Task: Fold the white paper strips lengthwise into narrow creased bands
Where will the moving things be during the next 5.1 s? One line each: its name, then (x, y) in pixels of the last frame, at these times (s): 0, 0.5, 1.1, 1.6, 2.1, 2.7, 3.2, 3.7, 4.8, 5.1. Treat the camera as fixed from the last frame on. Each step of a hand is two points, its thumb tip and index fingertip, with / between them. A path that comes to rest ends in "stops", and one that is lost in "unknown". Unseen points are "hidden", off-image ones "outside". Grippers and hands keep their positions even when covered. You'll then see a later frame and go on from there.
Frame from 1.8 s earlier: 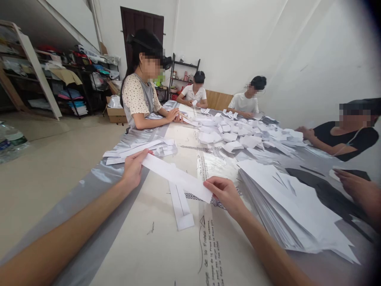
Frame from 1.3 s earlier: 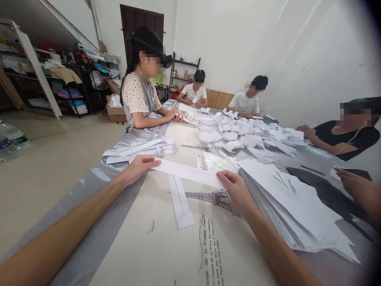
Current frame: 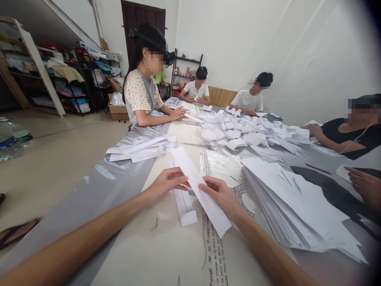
white paper strip: (199, 188) (203, 187) (196, 192) (194, 195) (194, 184) (196, 189) (209, 182) (201, 165) (207, 180) (208, 181)
left hand: (190, 178)/(194, 175) (193, 182)/(194, 180) (193, 184)/(193, 189) (192, 181)/(190, 188) (197, 190)/(199, 178) (197, 186)/(196, 204) (202, 195)/(196, 204) (174, 163)/(169, 169) (201, 198)/(194, 196) (202, 208)/(199, 199)
right hand: (199, 183)/(195, 185) (201, 179)/(203, 184) (197, 184)/(198, 193) (198, 183)/(201, 193) (204, 177)/(203, 186) (199, 182)/(200, 189) (217, 168)/(221, 176) (231, 165)/(232, 166) (208, 176)/(207, 183) (210, 174)/(210, 184)

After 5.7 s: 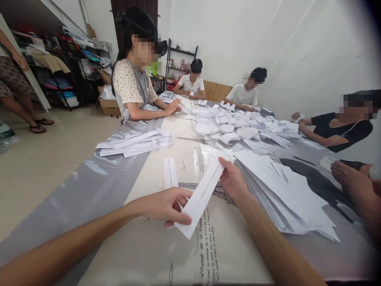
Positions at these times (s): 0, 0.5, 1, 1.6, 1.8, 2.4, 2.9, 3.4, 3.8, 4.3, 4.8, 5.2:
white paper strip: (204, 192) (201, 185) (202, 189) (189, 194) (189, 194) (188, 193) (189, 194) (183, 186) (181, 181) stops
left hand: (194, 225)/(202, 215) (190, 211)/(191, 207) (182, 184)/(181, 179) (180, 182)/(184, 169) (180, 182)/(183, 170) (181, 183)/(183, 171) (182, 184)/(185, 171) (177, 181)/(179, 169) stops
right hand: (219, 158)/(220, 163) (223, 156)/(220, 156) (197, 181)/(201, 161) (181, 186)/(180, 171) (184, 183)/(181, 170) (183, 182)/(180, 171) (185, 182)/(181, 171) (182, 216)/(174, 208) (180, 221)/(181, 220) (183, 215)/(183, 220) (181, 203)/(176, 199) (180, 202)/(174, 202)

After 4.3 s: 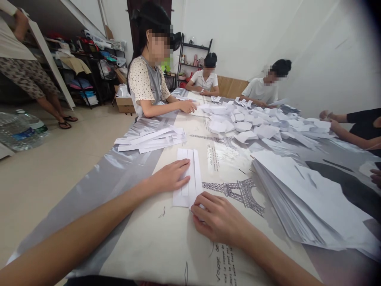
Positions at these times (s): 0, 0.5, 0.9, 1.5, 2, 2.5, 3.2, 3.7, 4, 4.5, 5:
right hand: (197, 213)/(197, 218) (195, 201)/(190, 196) (194, 200)/(188, 199) (199, 211)/(193, 211) (196, 234)/(190, 207) (196, 228)/(189, 207) (195, 225)/(187, 208) (208, 216)/(189, 207) (208, 217)/(191, 208) (206, 217)/(187, 206) (209, 221)/(188, 210)

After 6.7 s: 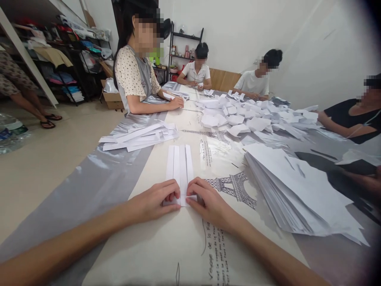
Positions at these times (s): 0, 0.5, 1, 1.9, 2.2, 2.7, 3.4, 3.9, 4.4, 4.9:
white paper strip: (187, 175) (187, 173) (187, 175) (187, 176) (187, 176) (187, 176) (186, 176) (201, 176) (204, 176) (213, 176)
folded white paper band: (173, 175) (173, 175) (173, 175) (173, 175) (173, 175) (173, 175) (173, 175) (172, 184) (175, 187) (175, 191)
left hand: (179, 205)/(175, 202) (181, 214)/(181, 210) (179, 209)/(179, 214) (176, 212)/(182, 215) (176, 209)/(186, 210) (178, 209)/(184, 212) (177, 209)/(183, 215) (177, 213)/(189, 205) (174, 191)/(181, 182) (169, 174)/(172, 163)
right hand: (191, 199)/(190, 201) (190, 200)/(181, 194) (184, 180)/(179, 169) (176, 164)/(174, 153) (177, 163)/(174, 153) (178, 163)/(174, 155) (178, 163)/(174, 154) (195, 155)/(193, 150) (198, 176)/(204, 174) (209, 178)/(211, 176)

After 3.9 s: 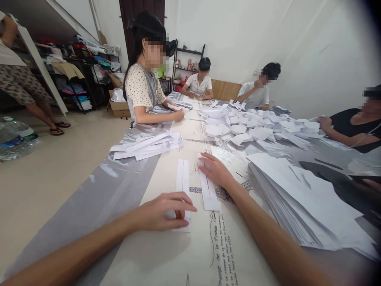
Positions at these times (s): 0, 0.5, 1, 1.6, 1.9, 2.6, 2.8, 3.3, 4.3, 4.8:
white paper strip: (208, 184) (211, 184) (220, 185) (149, 133) (149, 136) (149, 145) stops
folded white paper band: (182, 193) (184, 196) (185, 201) stops
white paper strip: hidden hidden hidden hidden (284, 181) (298, 154) (224, 171) (197, 186) (200, 193) (200, 194)
left hand: (188, 222)/(198, 214) (183, 199)/(189, 191) (179, 183)/(180, 172) (124, 140)/(125, 143) unknown
right hand: (202, 164)/(199, 158) (205, 185)/(210, 182) (216, 187)/(218, 185) (259, 158)/(258, 154) (270, 175)/(273, 178) (303, 154)/(294, 160) (248, 158)/(253, 178) (208, 175)/(208, 163) (192, 210)/(192, 204) (199, 188)/(198, 196)

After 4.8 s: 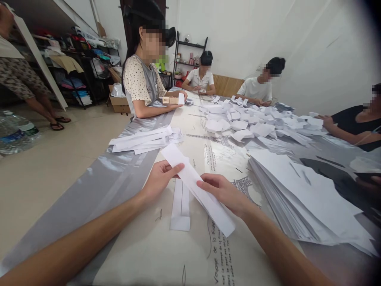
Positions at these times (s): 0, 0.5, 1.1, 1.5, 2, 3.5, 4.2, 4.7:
white paper strip: (197, 188) (197, 187) (206, 198) (212, 205) (213, 204) (192, 188) (190, 186) (189, 191)
left hand: (186, 165)/(188, 166) (181, 160)/(182, 159) (186, 165)/(189, 167) (187, 166)/(189, 173) (186, 166)/(188, 169) (169, 160)/(163, 156) (165, 160)/(165, 156) (167, 162)/(167, 156)
right hand: (196, 182)/(196, 190) (196, 185)/(199, 190) (197, 185)/(197, 188) (197, 182)/(199, 189) (197, 182)/(198, 187) (196, 189)/(187, 176) (199, 190)/(187, 184) (200, 198)/(188, 191)

